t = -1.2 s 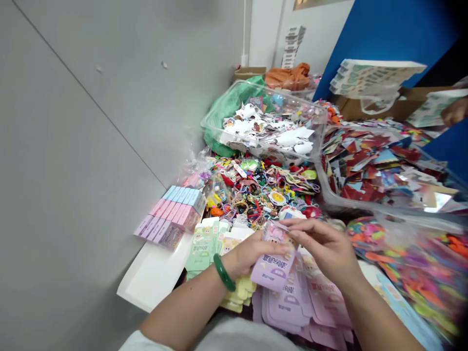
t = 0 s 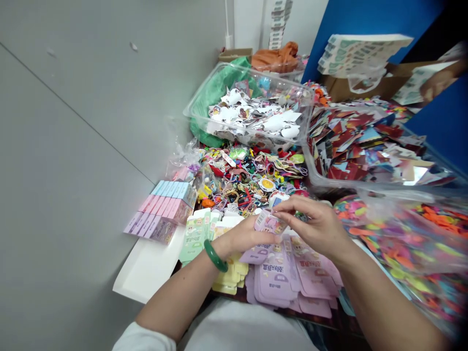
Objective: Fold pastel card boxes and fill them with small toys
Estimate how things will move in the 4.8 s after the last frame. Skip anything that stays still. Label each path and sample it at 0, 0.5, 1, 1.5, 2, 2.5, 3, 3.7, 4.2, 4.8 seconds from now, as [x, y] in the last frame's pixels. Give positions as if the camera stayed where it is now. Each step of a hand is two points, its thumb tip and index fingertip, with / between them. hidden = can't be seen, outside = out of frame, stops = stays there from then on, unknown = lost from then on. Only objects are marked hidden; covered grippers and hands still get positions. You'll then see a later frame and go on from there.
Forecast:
purple card box: [263, 237] [260, 237] [263, 235] [255, 240] [259, 242] [255, 217] [237, 202] [241, 201] [271, 216] [246, 202]
dark red card with gold emblem: hidden hidden hidden hidden hidden hidden hidden [356, 141] [288, 193] [249, 190]
left hand: [283, 242]/[278, 232] [277, 246]/[276, 234] [268, 241]/[275, 233] [271, 238]/[276, 229] [265, 209]/[273, 205] [261, 226]/[256, 209] [242, 208]/[238, 195] [246, 204]/[239, 190] [272, 218]/[271, 195] [246, 204]/[243, 190]
right hand: [278, 213]/[273, 215] [277, 214]/[282, 222] [277, 214]/[273, 218] [276, 224]/[266, 218] [281, 216]/[276, 216] [313, 184]/[308, 187] [323, 171]/[322, 172] [370, 138]/[378, 143] [299, 187]/[298, 187] [272, 219]/[265, 221]

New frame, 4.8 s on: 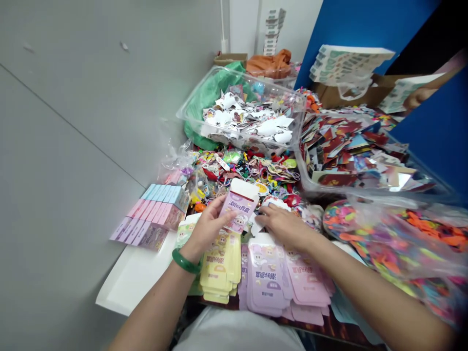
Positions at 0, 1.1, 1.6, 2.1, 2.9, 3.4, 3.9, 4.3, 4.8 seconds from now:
purple card box: [239, 208] [255, 222] [258, 222] [261, 229] [250, 219] [252, 218] [253, 220] [268, 223] [254, 221]
dark red card with gold emblem: [242, 196] hidden hidden hidden [256, 210] [260, 208] [261, 210] [275, 212] [244, 199]
white die-cut sticker: [257, 226] [263, 203] [268, 205] [271, 208] hidden hidden hidden hidden hidden
left hand: [239, 211]/[236, 196] [256, 230]/[256, 209] [260, 230]/[259, 212] [262, 236]/[263, 216] [251, 221]/[246, 208] [253, 220]/[249, 206] [254, 222]/[252, 208] [265, 228]/[263, 213] [253, 226]/[251, 213]
right hand: [266, 224]/[259, 226] [268, 212]/[265, 218] [276, 216]/[267, 218] [279, 225]/[266, 228] [382, 211]/[368, 213] [439, 219]/[435, 223] unknown

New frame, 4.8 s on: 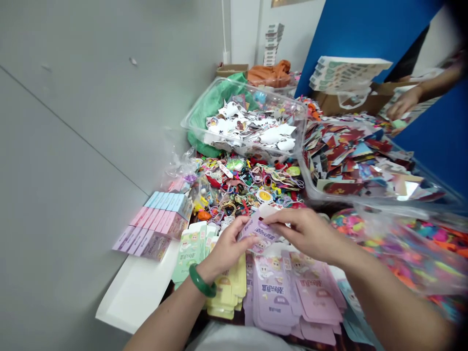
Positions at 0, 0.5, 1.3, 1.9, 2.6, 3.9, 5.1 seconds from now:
purple card box: [260, 231] [220, 206] [222, 203] [240, 216] [261, 227] [271, 229] [285, 265]
dark red card with gold emblem: [250, 208] [221, 196] [226, 193] hidden hidden hidden hidden
black hair tie: hidden hidden [265, 190] [258, 197] [267, 201] [278, 209] hidden
left hand: [259, 236]/[256, 222] [220, 212]/[216, 203] [224, 209]/[221, 200] [244, 219]/[242, 209] [267, 228]/[263, 216] [275, 231]/[271, 218] [281, 265]/[279, 242]
right hand: [277, 218]/[265, 221] [257, 195]/[255, 196] [264, 193]/[266, 190] [265, 194]/[265, 197] [277, 207]/[265, 202] [286, 206]/[276, 206] [295, 255]/[293, 251]

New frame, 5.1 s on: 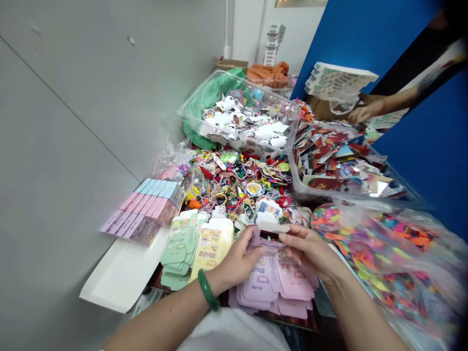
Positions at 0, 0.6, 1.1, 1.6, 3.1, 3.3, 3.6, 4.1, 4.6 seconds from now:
purple card box: [268, 244] [262, 233] [263, 238] [265, 241] [138, 230] [137, 225] [142, 229] stops
purple card box: [260, 282] [260, 282] [260, 282] [260, 282] [260, 282] [260, 282] [260, 282] [260, 282] [260, 268]
left hand: [265, 247]/[264, 228] [257, 231]/[259, 227] [262, 242]/[260, 237] [266, 243]/[264, 238] [143, 237]/[145, 236] [147, 236]/[145, 232] [198, 242]/[199, 240] [265, 281]/[256, 272] [271, 290]/[262, 262]
right hand: [277, 236]/[276, 236] [266, 237]/[264, 237] [275, 243]/[269, 238] [273, 244]/[268, 240] unknown

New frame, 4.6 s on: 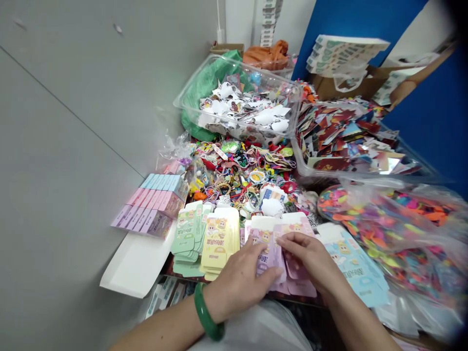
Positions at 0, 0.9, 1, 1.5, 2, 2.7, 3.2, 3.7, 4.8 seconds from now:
purple card box: [268, 252] [263, 225] [262, 225] [254, 233] [253, 230] [251, 231] [254, 229] [257, 235] [264, 210]
dark red card with gold emblem: hidden [329, 160] [329, 160] [329, 160] [329, 160] [329, 160] [329, 160] [329, 160] [286, 181]
left hand: [280, 271]/[270, 246] [279, 211]/[274, 205] [278, 210]/[272, 204] [256, 200]/[252, 209] [269, 226]/[268, 225] [266, 232]/[266, 229] [272, 236]/[269, 230] [276, 234]/[275, 230] [266, 211]/[264, 196]
right hand: [276, 237]/[280, 246] [277, 207]/[274, 195] [276, 204]/[273, 196] [266, 210]/[262, 208] [271, 211]/[271, 210] [273, 218]/[263, 206] [275, 215]/[266, 208] [269, 220]/[257, 202] [295, 168]/[293, 173]

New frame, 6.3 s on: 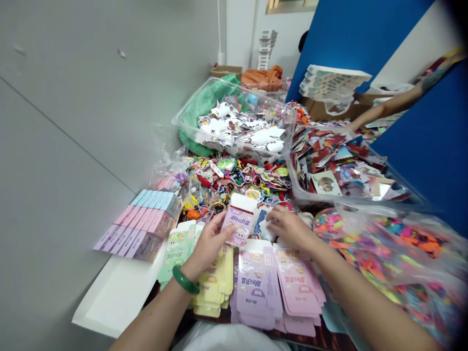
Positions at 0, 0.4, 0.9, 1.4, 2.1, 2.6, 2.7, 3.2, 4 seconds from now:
purple card box: [238, 222] [247, 226] [255, 235] [249, 228] [251, 231] [253, 232] [252, 233] [253, 234] [261, 237]
dark red card with gold emblem: [241, 210] [252, 216] [261, 224] [255, 217] [257, 220] [259, 221] [257, 221] [259, 223] [267, 228]
white rounded die-cut sticker: [269, 228] [284, 209] [269, 212] hidden hidden hidden hidden hidden hidden
small blue plastic toy: hidden hidden hidden hidden hidden hidden hidden [429, 223] [378, 203]
left hand: [239, 225]/[238, 211] [246, 232]/[244, 215] [256, 238]/[254, 218] [250, 230]/[245, 215] [251, 233]/[246, 219] [253, 235]/[248, 219] [251, 235]/[248, 219] [252, 236]/[250, 221] [260, 242]/[258, 225]
right hand: [271, 224]/[267, 223] [289, 204]/[291, 207] [279, 207]/[279, 211] [347, 206]/[340, 206] [408, 228]/[419, 229] [412, 220]/[431, 225] [410, 227]/[432, 229] [414, 227]/[436, 227] [371, 209]/[378, 215]

